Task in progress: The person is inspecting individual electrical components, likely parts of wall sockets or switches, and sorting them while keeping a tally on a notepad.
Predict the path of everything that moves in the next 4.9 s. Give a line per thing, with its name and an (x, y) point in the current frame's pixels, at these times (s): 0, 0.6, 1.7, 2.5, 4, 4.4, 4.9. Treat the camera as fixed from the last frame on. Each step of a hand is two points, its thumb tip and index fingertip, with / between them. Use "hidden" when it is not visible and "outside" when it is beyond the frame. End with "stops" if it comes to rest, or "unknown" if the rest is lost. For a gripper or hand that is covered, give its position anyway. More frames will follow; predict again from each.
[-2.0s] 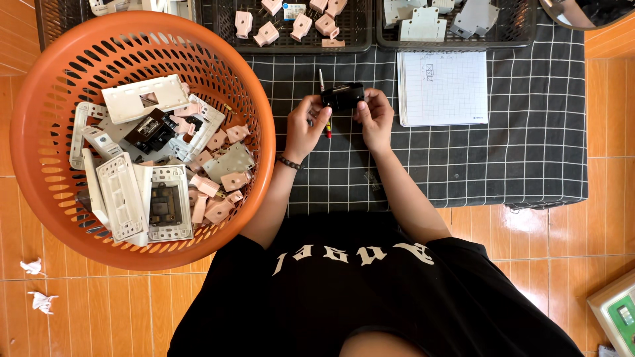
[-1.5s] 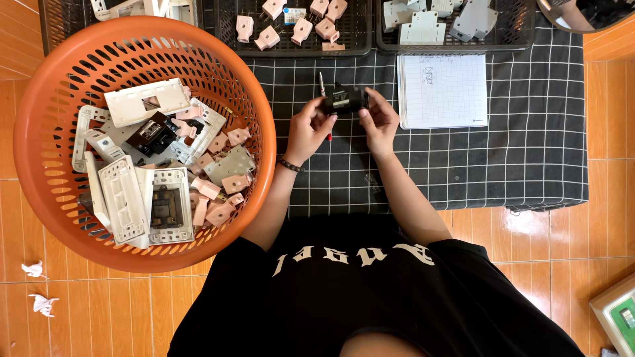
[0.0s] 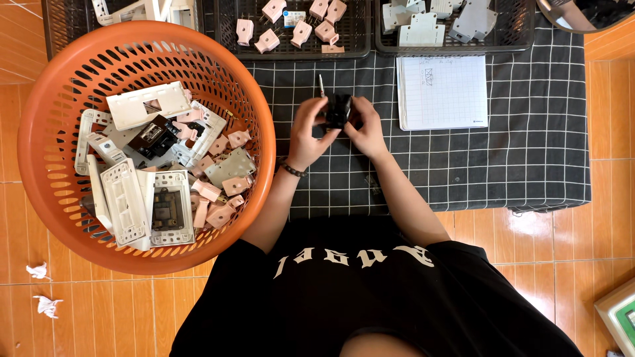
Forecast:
black circuit breaker: (337, 110) (334, 108) (335, 107) (347, 160) hidden (398, 14) (392, 23)
pencil with red end: (322, 93) (322, 93) (322, 93) (322, 93) (408, 151) (428, 154) (497, 95)
left hand: (339, 127)/(324, 99) (339, 122)/(330, 93) (333, 122)/(321, 100) (346, 185)/(339, 159) unknown
right hand: (343, 122)/(342, 102) (344, 115)/(345, 124) (350, 112)/(342, 128) (368, 159)/(338, 144) (386, 146)/(390, 148) (416, 143)/(407, 133) (467, 67)/(471, 85)

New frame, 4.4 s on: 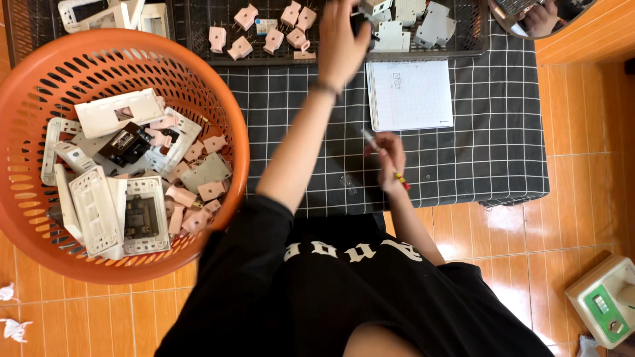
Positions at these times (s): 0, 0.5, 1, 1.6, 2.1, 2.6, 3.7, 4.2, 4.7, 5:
black circuit breaker: (127, 145) (127, 145) (127, 145) (127, 145) (127, 145) (127, 145) (143, 127) (338, 148) (329, 109) (324, 117)
pencil with red end: (386, 160) (448, 102) (430, 96) (428, 93) (432, 94) (290, 122) (277, 108) stops
left hand: (368, 31)/(358, 2) (330, 155)/(335, 150) (331, 154)/(335, 150) (330, 154)/(334, 151) (330, 159)/(334, 156) (272, 260)/(281, 255) (152, 147)/(141, 117) (332, 173)/(318, 126) (326, 128)/(313, 104) (330, 136)/(318, 100)
right hand: (382, 148)/(374, 139) (426, 76)/(431, 92) (407, 84)/(413, 93) (406, 85)/(413, 95) (406, 82)/(411, 93) (314, 108)/(306, 103) (312, 110)/(305, 107) (339, 131)/(318, 103) (345, 98)/(310, 93) (338, 103)/(317, 104)

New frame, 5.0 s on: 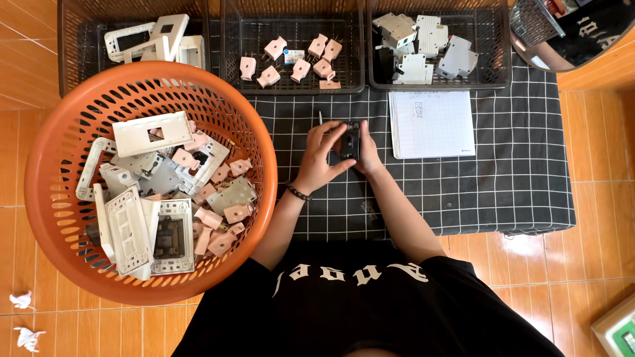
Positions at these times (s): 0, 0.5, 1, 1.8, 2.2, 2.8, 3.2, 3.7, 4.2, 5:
black circuit breaker: (349, 141) (347, 142) (344, 145) (347, 142) (344, 146) (347, 144) (352, 145) (349, 155) (335, 130) (338, 128)
left hand: (356, 160)/(346, 126) (353, 161)/(352, 146) (349, 157)/(344, 133) (352, 157)/(352, 150) (345, 154)/(343, 136) (352, 159)/(349, 151) (340, 154)/(350, 138) (338, 158)/(348, 133) (330, 147)/(321, 127) (325, 141)/(317, 119)
right hand: (363, 128)/(340, 127) (360, 124)/(338, 120) (352, 128)/(332, 127) (360, 125)/(339, 121) (354, 130)/(333, 129) (361, 123)/(339, 118) (360, 123)/(332, 131) (349, 122)/(326, 142) (363, 123)/(331, 128) (357, 122)/(340, 122)

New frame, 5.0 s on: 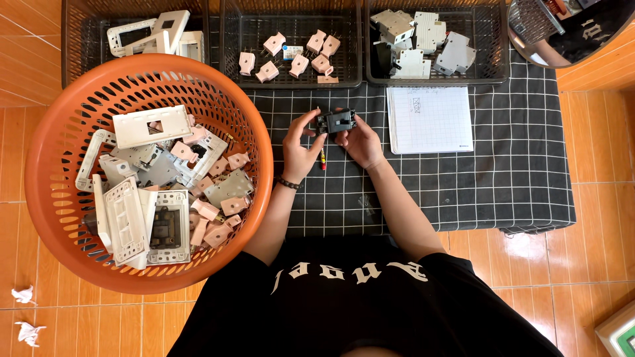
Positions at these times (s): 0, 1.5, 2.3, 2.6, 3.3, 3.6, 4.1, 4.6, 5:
left hand: (324, 135)/(315, 112) (325, 134)/(311, 115) (324, 135)/(319, 117) (326, 137)/(320, 119) (335, 141)/(323, 116) (332, 142)/(320, 116) (327, 136)/(314, 114) (327, 136)/(316, 117) (336, 142)/(327, 119)
right hand: (356, 116)/(339, 116) (351, 117)/(339, 114) (342, 127)/(344, 129) (353, 116)/(344, 120) (342, 124)/(329, 137) (341, 126)/(329, 133) (354, 119)/(334, 122) (351, 119)/(337, 131) (356, 123)/(346, 130)

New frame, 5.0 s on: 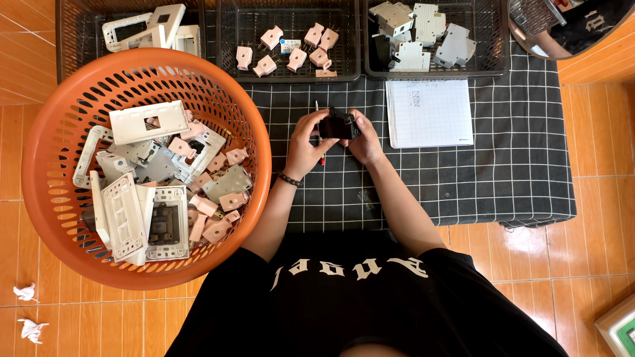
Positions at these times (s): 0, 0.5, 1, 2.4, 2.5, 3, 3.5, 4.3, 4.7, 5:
right hand: (356, 119)/(346, 126) (351, 115)/(333, 111) (344, 118)/(331, 122) (365, 113)/(334, 122) (362, 113)/(333, 125) (361, 113)/(336, 120) (352, 113)/(336, 120) (347, 120)/(329, 124) (326, 151)/(328, 109) (322, 149)/(333, 103)

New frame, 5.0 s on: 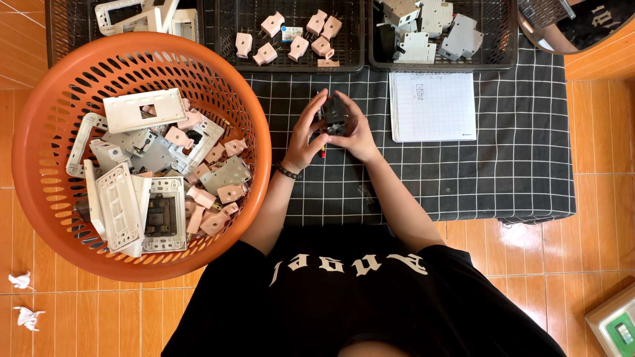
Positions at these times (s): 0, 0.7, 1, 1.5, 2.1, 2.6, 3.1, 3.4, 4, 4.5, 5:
black circuit breaker: (334, 114) (328, 121) (328, 120) (321, 127) (327, 121) (322, 118) (332, 110) (339, 108) (335, 108) (330, 105) (327, 109)
left hand: (330, 136)/(326, 98) (336, 133)/(334, 119) (336, 133)/(334, 123) (322, 122)/(320, 115) (338, 133)/(332, 121) (328, 125)/(328, 114) (326, 122)/(317, 98) (325, 123)/(321, 98) (324, 121)/(318, 101) (319, 117)/(307, 97) (323, 121)/(315, 98)
right hand: (323, 141)/(335, 93) (319, 144)/(333, 95) (318, 145)/(330, 97) (315, 152)/(324, 100) (317, 147)/(328, 100) (318, 141)/(330, 105) (339, 125)/(343, 98) (342, 119)/(350, 93) (340, 119)/(346, 91) (344, 111)/(344, 98) (334, 120)/(341, 98)

